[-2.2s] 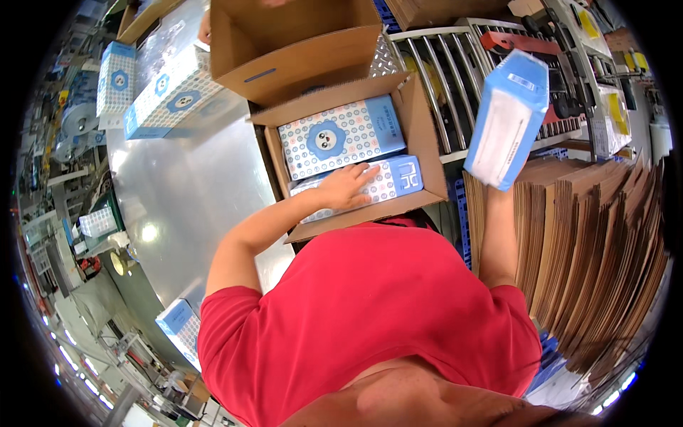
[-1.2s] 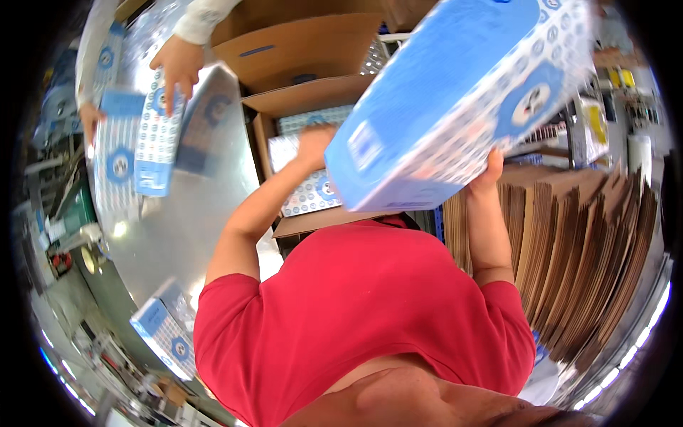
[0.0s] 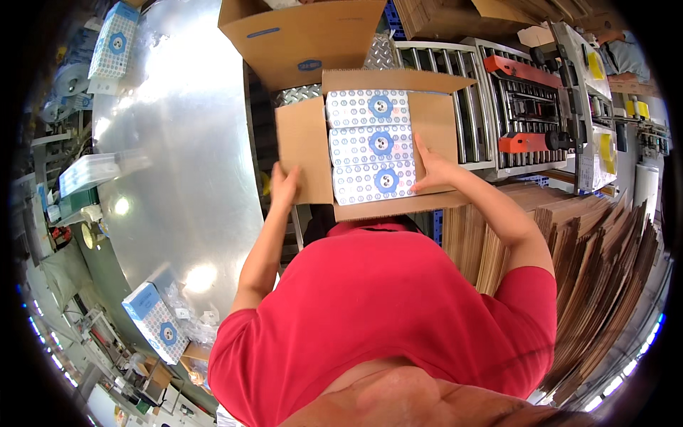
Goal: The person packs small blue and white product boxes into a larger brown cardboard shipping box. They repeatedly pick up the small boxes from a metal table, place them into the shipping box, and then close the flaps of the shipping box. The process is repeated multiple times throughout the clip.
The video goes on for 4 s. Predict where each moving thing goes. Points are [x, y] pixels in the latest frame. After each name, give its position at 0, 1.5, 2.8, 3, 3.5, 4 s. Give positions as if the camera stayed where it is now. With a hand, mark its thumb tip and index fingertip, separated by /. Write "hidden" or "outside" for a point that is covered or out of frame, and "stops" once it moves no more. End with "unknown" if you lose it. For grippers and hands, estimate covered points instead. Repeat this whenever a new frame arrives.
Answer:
brown cardboard shipping box: [368, 144] [509, 98] [602, 185] [602, 185] [602, 185] hidden
brown cardboard shipping box: hidden hidden [629, 286] [624, 299] [623, 314] [587, 306]
left hand: [295, 164]/[288, 154] [456, 97]/[434, 77] [351, 164]/[353, 154] [337, 181]/[338, 172] [396, 163]/[403, 155] [493, 146]/[497, 174]
right hand: [412, 187]/[418, 133] [507, 88]/[522, 81] [634, 281]/[642, 274] [632, 301]/[635, 305] [628, 307]/[637, 315] [536, 312]/[544, 311]

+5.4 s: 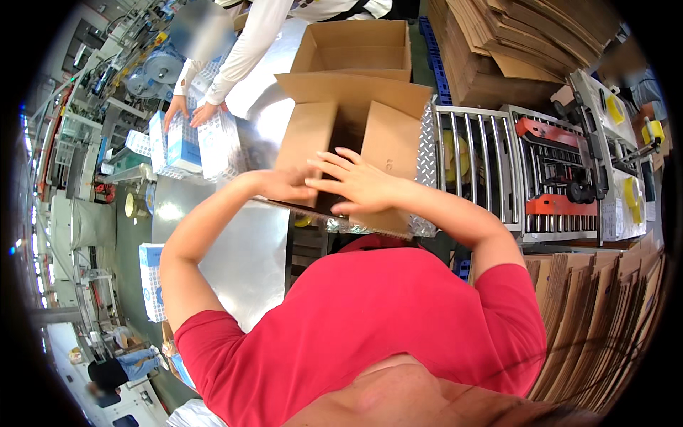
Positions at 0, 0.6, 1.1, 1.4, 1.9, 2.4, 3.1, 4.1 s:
brown cardboard shipping box: [350, 152] [372, 166] [401, 172] [400, 164] [423, 167] [378, 158] [340, 135] [358, 154]
blue and white product box: hidden hidden hidden hidden [138, 138] [138, 138] [166, 141] [209, 184]
left hand: [314, 194]/[314, 181] [307, 138]/[311, 134] [380, 197]/[389, 169] [469, 230]/[472, 202] [364, 199]/[370, 195] [213, 175]/[212, 169] [179, 146]/[162, 145] [207, 240]/[219, 213]
right hand: [335, 207]/[311, 179] [398, 186]/[398, 153] [509, 200]/[492, 196] [463, 182]/[479, 150] [483, 185]/[482, 174] [430, 172]/[437, 156] [368, 161]/[355, 135] [333, 222]/[316, 213]

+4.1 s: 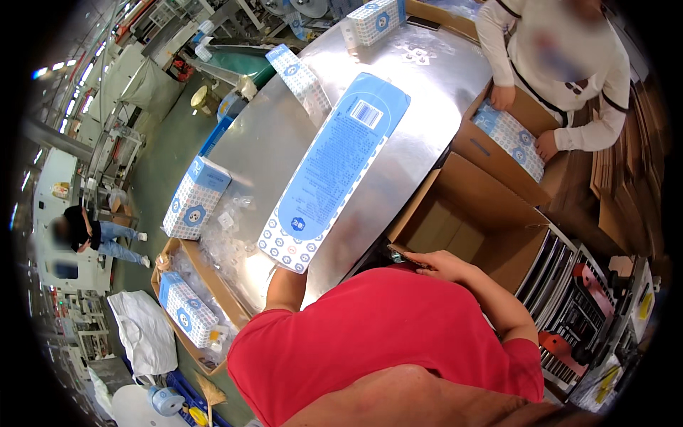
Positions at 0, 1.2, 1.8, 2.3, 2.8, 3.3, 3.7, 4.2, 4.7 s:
brown cardboard shipping box: [472, 226] [470, 223] [470, 245] stops
blue and white product box: [334, 171] [364, 170] [400, 172] [383, 189] [548, 267] [534, 220] [448, 248] [461, 254] [461, 254]
blue and white product box: [299, 83] [299, 83] [317, 91] [329, 148] [448, 126] [428, 264] [439, 260] stops
blue and white product box: hidden [308, 70] [308, 70] [308, 70] [308, 70] [308, 70] [308, 70] [380, 142] [377, 174]
blue and white product box: hidden hidden hidden hidden hidden [298, 47] [298, 47] [298, 47] [309, 82]
left hand: [290, 219]/[316, 197] [304, 196]/[327, 172] [321, 97]/[304, 70] [329, 161]/[331, 117] [404, 150]/[399, 103] [423, 261]/[422, 249] [426, 191]/[430, 177] [387, 166]/[389, 157] [329, 106]/[329, 102]
right hand: [419, 272]/[406, 253] [421, 272]/[407, 254] [415, 234]/[409, 228] [393, 193]/[372, 174] [558, 290]/[557, 267] [510, 281]/[542, 251] [455, 264]/[452, 237] [421, 161]/[398, 132] [398, 181]/[371, 157]

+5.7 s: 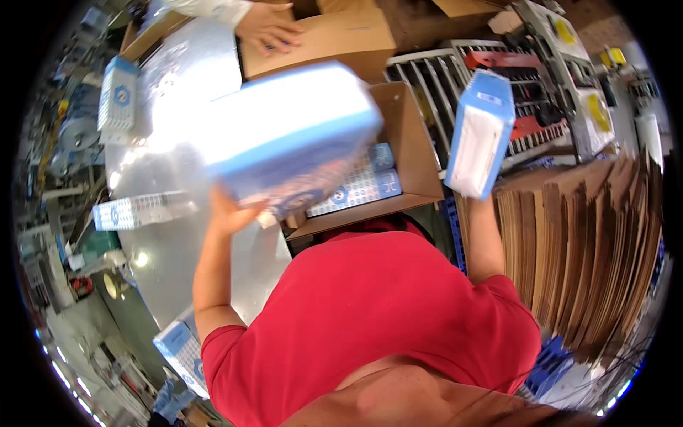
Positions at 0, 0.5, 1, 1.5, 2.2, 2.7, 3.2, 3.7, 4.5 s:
blue and white product box: [480, 135] [348, 146] [333, 164] [339, 146] stops
blue and white product box: [290, 139] [358, 203] [332, 212] stops
small clear plastic hooks: hidden hidden hidden [249, 320] [249, 275] [277, 202] [296, 192] [305, 179] [273, 216]
left hand: [263, 205]/[256, 163] [343, 173]/[339, 158] [260, 306]/[241, 304] [250, 314]/[242, 320] [254, 267]/[258, 264] [269, 221]/[249, 208] [289, 210]/[296, 208] [267, 227]/[265, 219] [272, 222]/[268, 221]
right hand: [494, 146]/[473, 130] [373, 150]/[338, 141] [351, 153]/[325, 143] [351, 157]/[339, 149] [261, 280]/[232, 276] [274, 178]/[269, 179] [299, 172]/[290, 160] [307, 159]/[292, 147] [289, 189]/[282, 186]

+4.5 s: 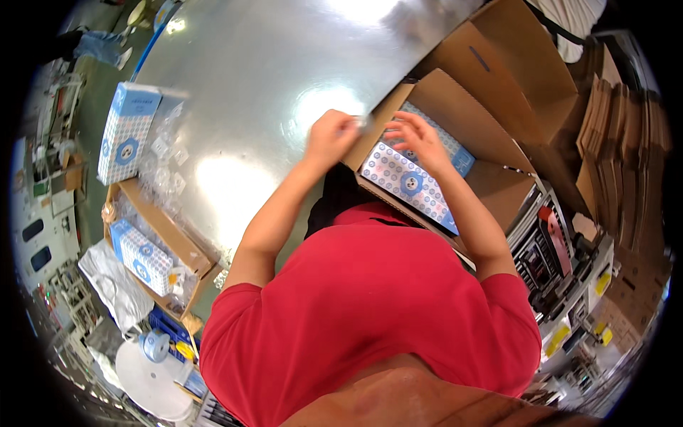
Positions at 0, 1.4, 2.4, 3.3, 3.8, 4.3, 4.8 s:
blue and white product box: hidden outside [352, 75] [355, 75] [359, 78] stops
left hand: [354, 125]/[352, 120] [328, 52]/[320, 27] [336, 151]/[341, 105] [342, 132]/[347, 89] [332, 86]/[324, 57] [317, 70]/[319, 67] [313, 56]/[311, 51]
right hand: [402, 126]/[394, 116] [414, 173]/[420, 163] [331, 60]/[329, 44] [348, 46]/[348, 36] [355, 43]/[358, 33] unknown

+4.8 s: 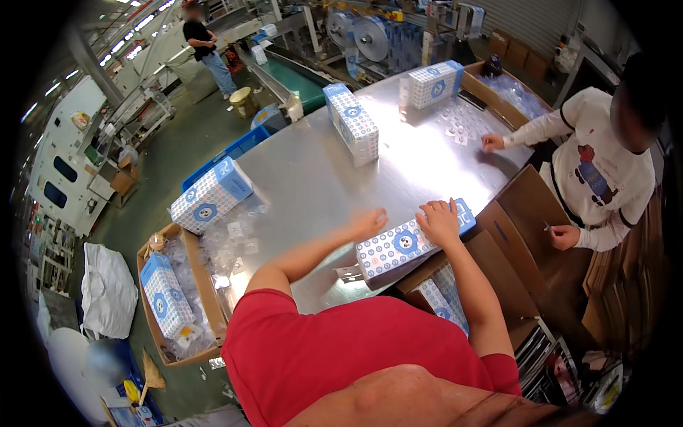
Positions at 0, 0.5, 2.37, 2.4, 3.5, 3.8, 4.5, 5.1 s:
brown cardboard shipping box: [470, 294] [470, 294] [470, 294] [470, 294] [493, 334] [497, 330] [508, 348] [571, 393]
blue and white product box: [414, 242] [414, 244] [532, 291] [502, 273] [524, 315] [524, 315] hidden hidden
blue and white product box: [351, 123] [349, 125] [463, 336] [463, 336] [463, 336] [463, 336] hidden hidden
left hand: [382, 217]/[380, 212] [373, 136]/[368, 128] [446, 305]/[455, 298] [447, 306]/[457, 299] [445, 327]/[464, 311] [461, 327]/[477, 323] [475, 314]/[473, 294] [554, 369]/[557, 352]
right hand: [418, 216]/[421, 209] [419, 222]/[425, 211] [495, 349]/[532, 327] [492, 342]/[522, 316] [468, 363]/[489, 348] [471, 381]/[499, 359] [512, 356]/[522, 360] [541, 387]/[552, 385]

